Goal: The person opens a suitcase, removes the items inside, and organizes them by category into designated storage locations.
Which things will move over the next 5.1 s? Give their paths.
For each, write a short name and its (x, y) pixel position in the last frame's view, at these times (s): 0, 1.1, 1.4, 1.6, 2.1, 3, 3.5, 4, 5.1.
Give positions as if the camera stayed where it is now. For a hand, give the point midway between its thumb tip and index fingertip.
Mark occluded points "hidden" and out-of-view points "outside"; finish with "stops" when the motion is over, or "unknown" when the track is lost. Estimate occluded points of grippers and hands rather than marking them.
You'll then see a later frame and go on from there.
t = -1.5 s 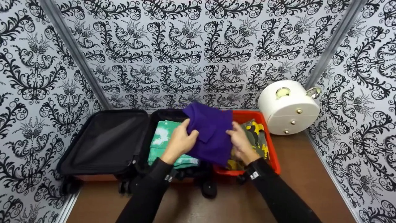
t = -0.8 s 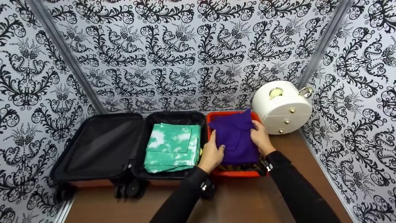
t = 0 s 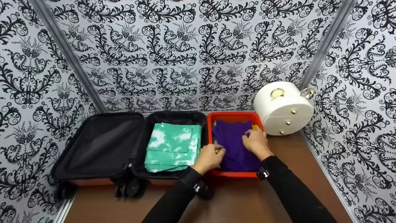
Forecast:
green tie-dye garment: (173, 147) (173, 147) (174, 144) (174, 143) (175, 143) (175, 136) (187, 137) (213, 133) (240, 139)
left hand: (225, 150) (181, 151) (164, 146) (156, 145) (153, 146) (154, 140) (166, 138) (191, 130) (217, 145)
right hand: (246, 137) (196, 141) (196, 141) (195, 138) (193, 142) (185, 129) (208, 128) (236, 128) (260, 138)

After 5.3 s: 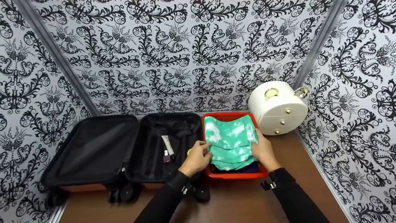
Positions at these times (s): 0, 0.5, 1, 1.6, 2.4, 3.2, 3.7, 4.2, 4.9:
green tie-dye garment: (231, 142) (232, 140) (227, 122) stops
red plastic basket: (235, 146) (235, 146) (235, 146) (234, 145) (229, 127) stops
left hand: (212, 149) (206, 159) (185, 179) (184, 186) (184, 185) (183, 187) (182, 187) (181, 189) (183, 191)
right hand: (255, 138) (234, 154) (229, 179) (229, 179) (226, 155) (225, 150) stops

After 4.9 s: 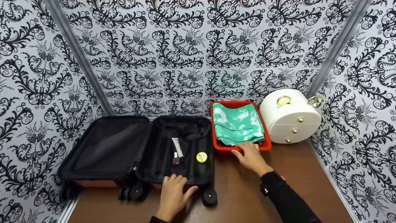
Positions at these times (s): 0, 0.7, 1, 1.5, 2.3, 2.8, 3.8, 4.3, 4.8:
white round cosmetic organizer: (291, 116) (291, 116) (291, 116) (288, 116) (288, 118) (290, 123) (301, 141) (302, 156) (299, 168)
right hand: (235, 151) (242, 144) (258, 120) (290, 95) (285, 102) (288, 108) (294, 126) (297, 133) (290, 139)

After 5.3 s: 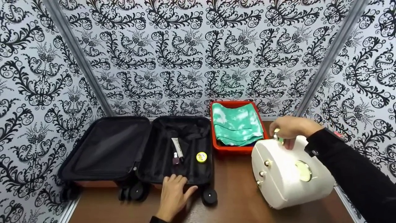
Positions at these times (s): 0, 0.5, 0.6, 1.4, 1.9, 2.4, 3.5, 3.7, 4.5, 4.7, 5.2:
white round cosmetic organizer: (292, 172) (283, 173) (282, 173) (277, 174) stops
white upper drawer with gold knob: (269, 164) (269, 164) (269, 164) (269, 164) (269, 164) (269, 164) (248, 167) (243, 167) (238, 167) stops
small round yellow tin: (201, 157) (201, 157) (201, 157) (201, 157) (201, 157) (201, 157) (201, 157) (201, 157) (201, 157) (201, 157) (207, 149)
left hand: (193, 187) (193, 188) (193, 188) (193, 188) (194, 186) (206, 175) (244, 163) (234, 162) (214, 154) (207, 149) (207, 155)
right hand: (277, 139) (271, 138) (270, 138) (262, 138) (266, 143) stops

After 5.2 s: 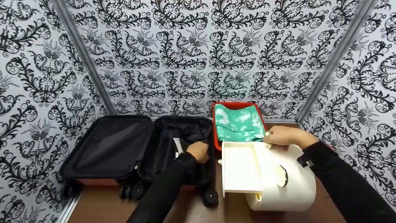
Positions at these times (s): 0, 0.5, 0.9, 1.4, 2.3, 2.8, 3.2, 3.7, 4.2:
small round yellow tin: (209, 150) (215, 141) (221, 134) (246, 158) (248, 161) stops
left hand: (208, 156) (207, 158) (221, 138) (245, 162) (248, 163) (223, 143) (218, 159) (224, 163) (237, 164)

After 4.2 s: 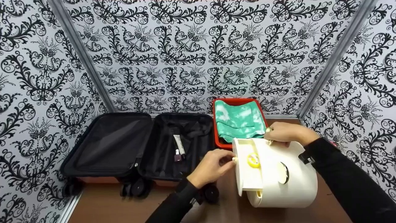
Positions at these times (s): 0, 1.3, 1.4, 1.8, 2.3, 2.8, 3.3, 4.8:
white middle drawer with gold knob: hidden (249, 174) (249, 174) (249, 173) (247, 173) (240, 172) stops
left hand: (237, 161) (251, 166) (250, 168) (250, 172) (242, 172) (226, 170) (224, 170) (185, 148)

